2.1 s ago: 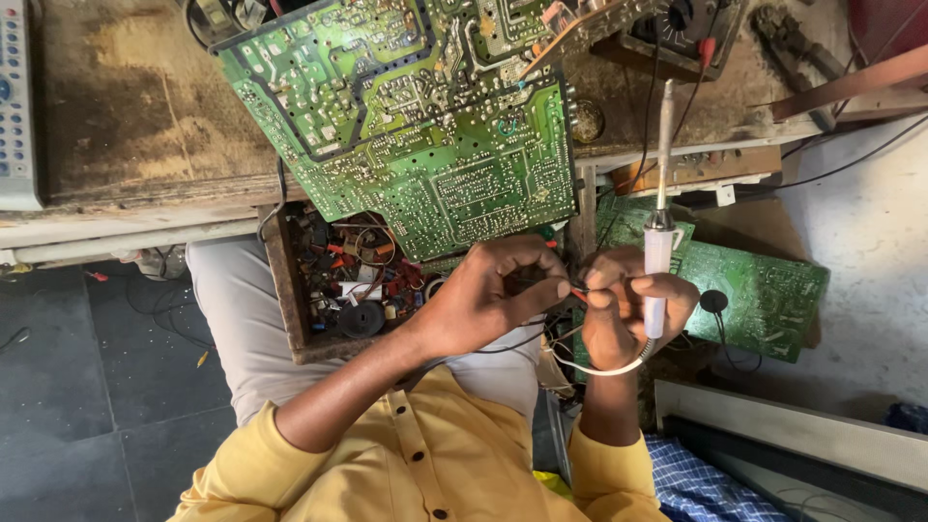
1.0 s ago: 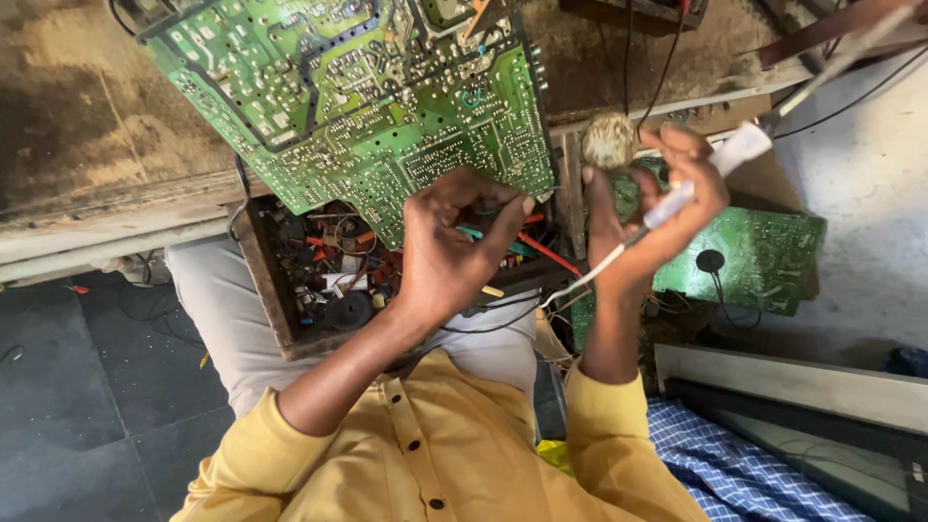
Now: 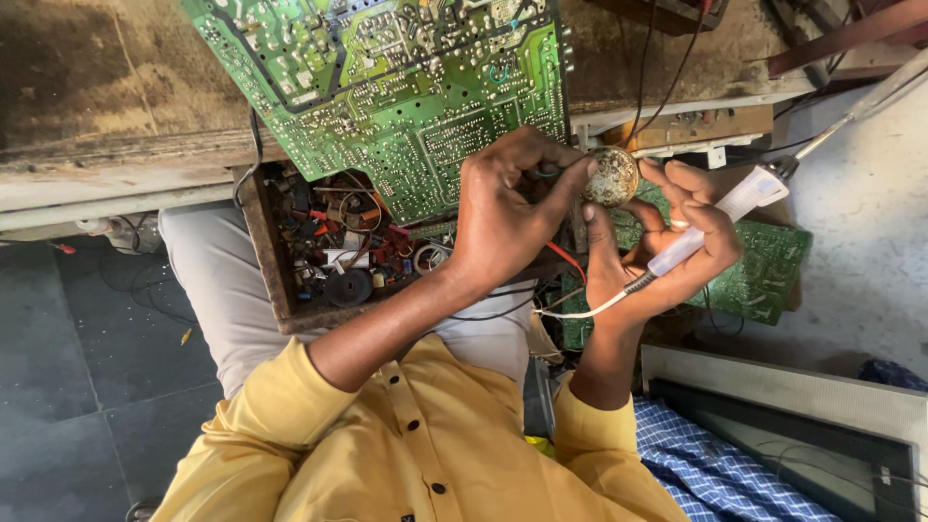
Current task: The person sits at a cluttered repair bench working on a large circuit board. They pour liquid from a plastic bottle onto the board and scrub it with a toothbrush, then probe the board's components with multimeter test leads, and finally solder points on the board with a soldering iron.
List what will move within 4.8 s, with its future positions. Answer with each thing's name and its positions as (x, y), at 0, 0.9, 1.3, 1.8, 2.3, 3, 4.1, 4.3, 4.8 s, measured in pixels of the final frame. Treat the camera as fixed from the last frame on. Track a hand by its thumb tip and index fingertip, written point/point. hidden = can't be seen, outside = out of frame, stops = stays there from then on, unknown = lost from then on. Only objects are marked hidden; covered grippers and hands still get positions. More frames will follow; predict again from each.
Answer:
soldering iron with white handle: (754, 191) (771, 168) (727, 69) (661, 56) (763, 96) (697, 123) (677, 111) (681, 113) (672, 115)
small round flux tin: (610, 175) (627, 152) (629, 76) (594, 61) stops
left hand: (586, 166)/(579, 162) (560, 168)/(555, 159) (516, 136)/(509, 120) (500, 118)/(499, 93) (495, 106)/(499, 82) (501, 93)/(502, 82) (503, 87)/(498, 79) stops
right hand: (587, 200)/(686, 207) (614, 179)/(713, 177) (637, 92)/(690, 56) (606, 78)/(632, 49) (732, 135)/(786, 88) (723, 173)/(723, 110) (710, 117)/(695, 98) (707, 122)/(703, 92) (692, 133)/(694, 97)

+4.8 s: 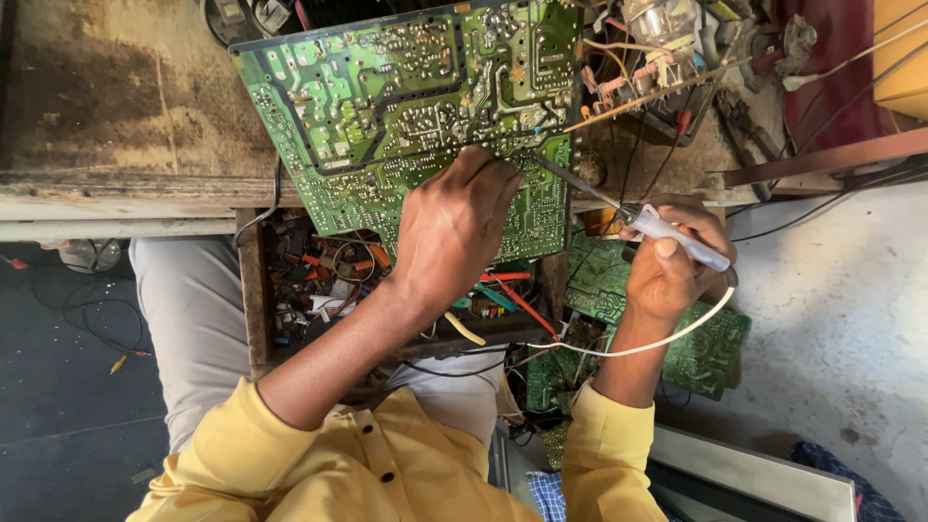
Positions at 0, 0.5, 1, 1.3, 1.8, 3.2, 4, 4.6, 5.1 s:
soldering iron with white handle: (651, 225) (649, 221) (651, 222) (648, 223) (653, 225) (698, 201) (642, 133) (651, 125) (685, 215)
left hand: (515, 183)/(508, 180) (516, 184)/(507, 179) (515, 183)/(509, 178) (516, 181)/(510, 179) (517, 182)/(509, 180) (520, 185)/(515, 181) (496, 206)/(509, 178) (502, 198)/(514, 174) (509, 185)/(504, 180)
right hand: (667, 243)/(669, 212) (666, 239)/(668, 208) (667, 241)/(667, 209) (664, 244)/(666, 212) (669, 244)/(672, 214) (647, 225)/(688, 204) (532, 160)/(624, 116) (562, 166)/(628, 126) (695, 262)/(708, 205)

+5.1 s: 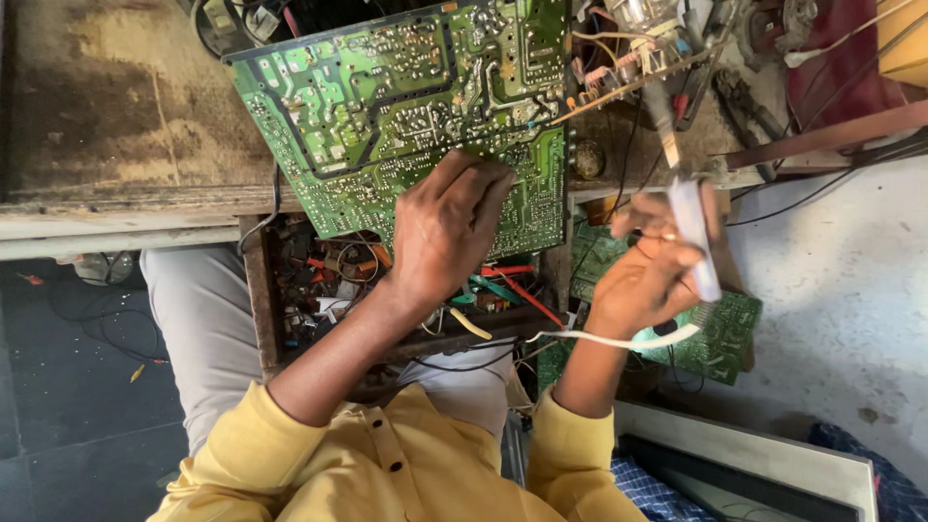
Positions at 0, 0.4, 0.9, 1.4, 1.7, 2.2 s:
soldering iron with white handle: (684, 200) (636, 233) (632, 230) (633, 233) (638, 234) (642, 238)
right hand: (696, 247)/(709, 189) (663, 253)/(660, 225) (660, 249)/(655, 221) (661, 251)/(653, 221) (663, 251)/(656, 220) (668, 258)/(665, 228)

